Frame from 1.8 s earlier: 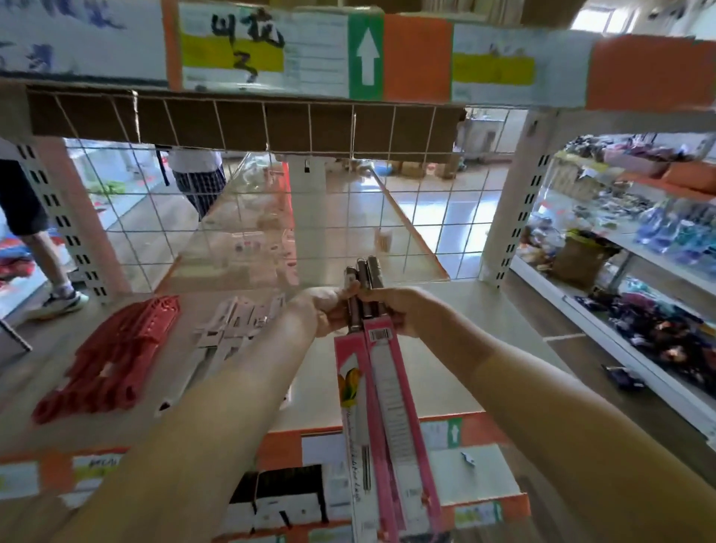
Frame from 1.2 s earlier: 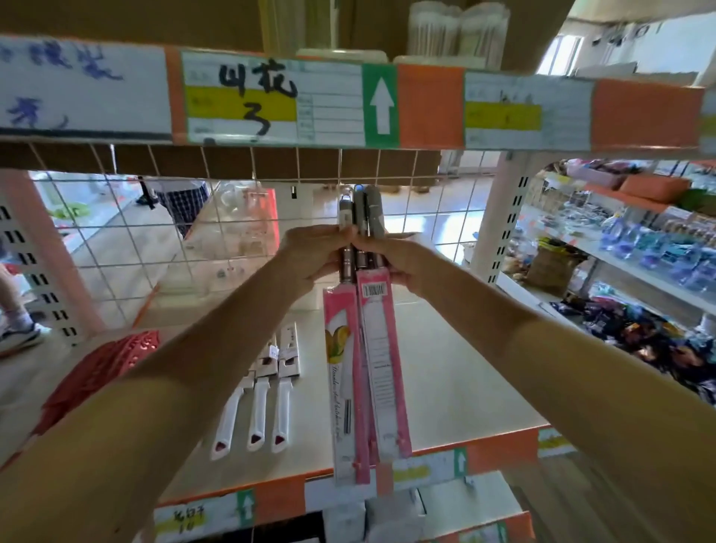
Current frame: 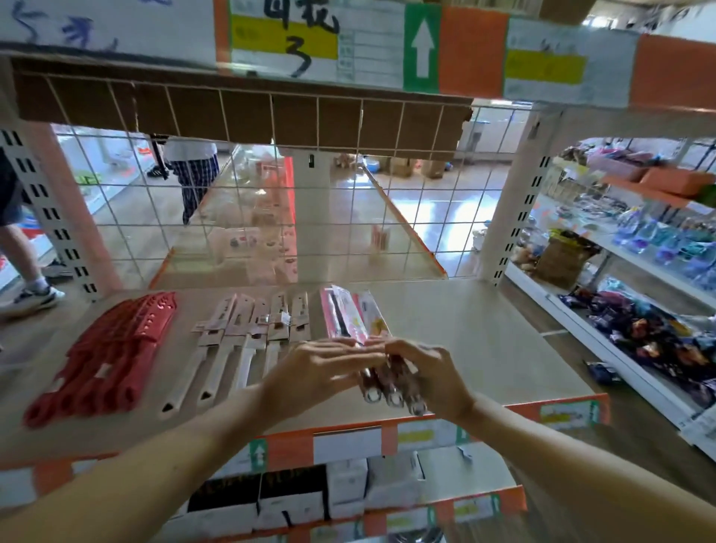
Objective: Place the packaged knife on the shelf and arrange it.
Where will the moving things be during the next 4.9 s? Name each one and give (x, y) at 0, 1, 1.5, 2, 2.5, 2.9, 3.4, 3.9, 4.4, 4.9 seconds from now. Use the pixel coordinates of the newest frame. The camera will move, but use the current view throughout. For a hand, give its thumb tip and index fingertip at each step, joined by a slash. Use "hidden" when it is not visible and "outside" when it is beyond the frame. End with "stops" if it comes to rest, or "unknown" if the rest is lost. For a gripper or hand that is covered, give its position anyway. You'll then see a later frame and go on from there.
pink packaged knives: (368, 343) (360, 349) (354, 353) (352, 348) (353, 350) (357, 347) (355, 349) stops
left hand: (370, 379)/(384, 353) (324, 376)/(349, 357) (345, 366)/(350, 342) (344, 357)/(350, 343) (350, 351)/(344, 327) (364, 353)/(356, 328) (357, 359)/(350, 327) (361, 355)/(344, 319) (351, 359)/(338, 327) (366, 354)/(359, 322)
right hand: (374, 353)/(371, 340) (401, 357)/(369, 337) (364, 352)/(374, 335) (374, 347)/(367, 341) (374, 350)/(365, 341) (376, 342)/(383, 324) (357, 342)/(355, 332) (357, 334)/(357, 324) (355, 340)/(353, 331) (377, 356)/(375, 355)

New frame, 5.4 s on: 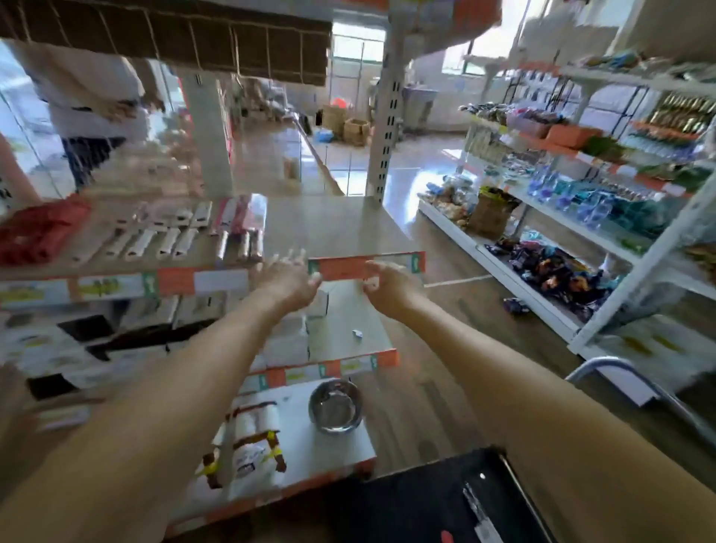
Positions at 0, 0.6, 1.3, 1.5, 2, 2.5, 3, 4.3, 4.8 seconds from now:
green and white packaged knives: (484, 524) (484, 524) outside (488, 539) outside outside (453, 498) (244, 230) (236, 153)
left hand: (317, 271)/(299, 247) (469, 465)/(449, 432) (458, 516)/(457, 513) (449, 505)/(451, 502) (466, 512)/(468, 512) (460, 514)/(455, 508) (452, 433)/(450, 429) (247, 137)/(242, 135) (237, 68)/(235, 59)
right hand: (368, 279)/(366, 261) (501, 474)/(498, 444) (478, 524)/(483, 514) (472, 514)/(483, 504) (469, 526)/(472, 530) (453, 525)/(453, 530) (444, 448)/(441, 449) (225, 159)/(235, 167) (215, 90)/(223, 97)

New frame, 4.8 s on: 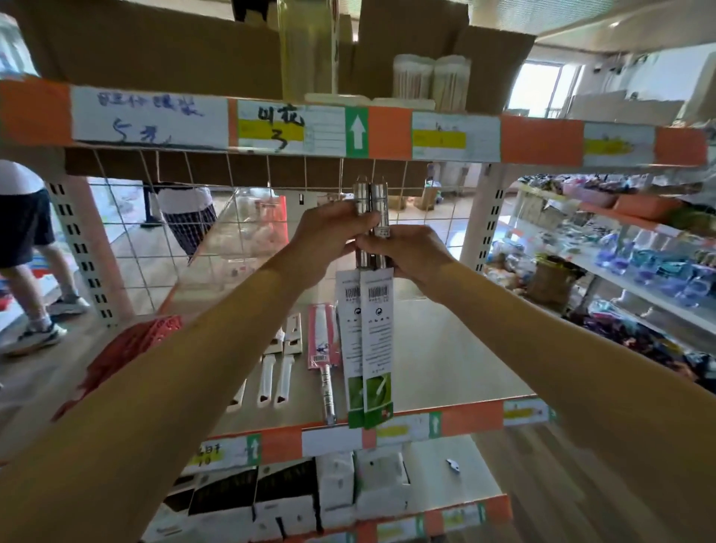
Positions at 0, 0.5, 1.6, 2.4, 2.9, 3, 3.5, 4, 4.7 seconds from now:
pink packaged knives: (328, 358) (328, 358) (328, 358) (328, 358) (328, 358) (328, 358) (328, 358) (337, 358) (348, 357)
green and white packaged knives: (368, 305) (400, 256) (423, 342) (423, 349) stops
left hand: (377, 217)/(379, 212) (426, 228)/(422, 203) (427, 392)/(436, 377) (422, 352)/(403, 320) (425, 353)/(405, 333) (425, 353)/(405, 333) (397, 348)/(371, 327) (345, 365)/(325, 348) (362, 364)/(343, 347)
right hand: (351, 240)/(357, 245) (394, 236)/(396, 235) (441, 378)/(427, 365) (435, 344)/(430, 330) (425, 351)/(420, 338) (425, 351)/(420, 339) (411, 349)/(405, 338) (354, 370)/(347, 364) (371, 366)/(363, 370)

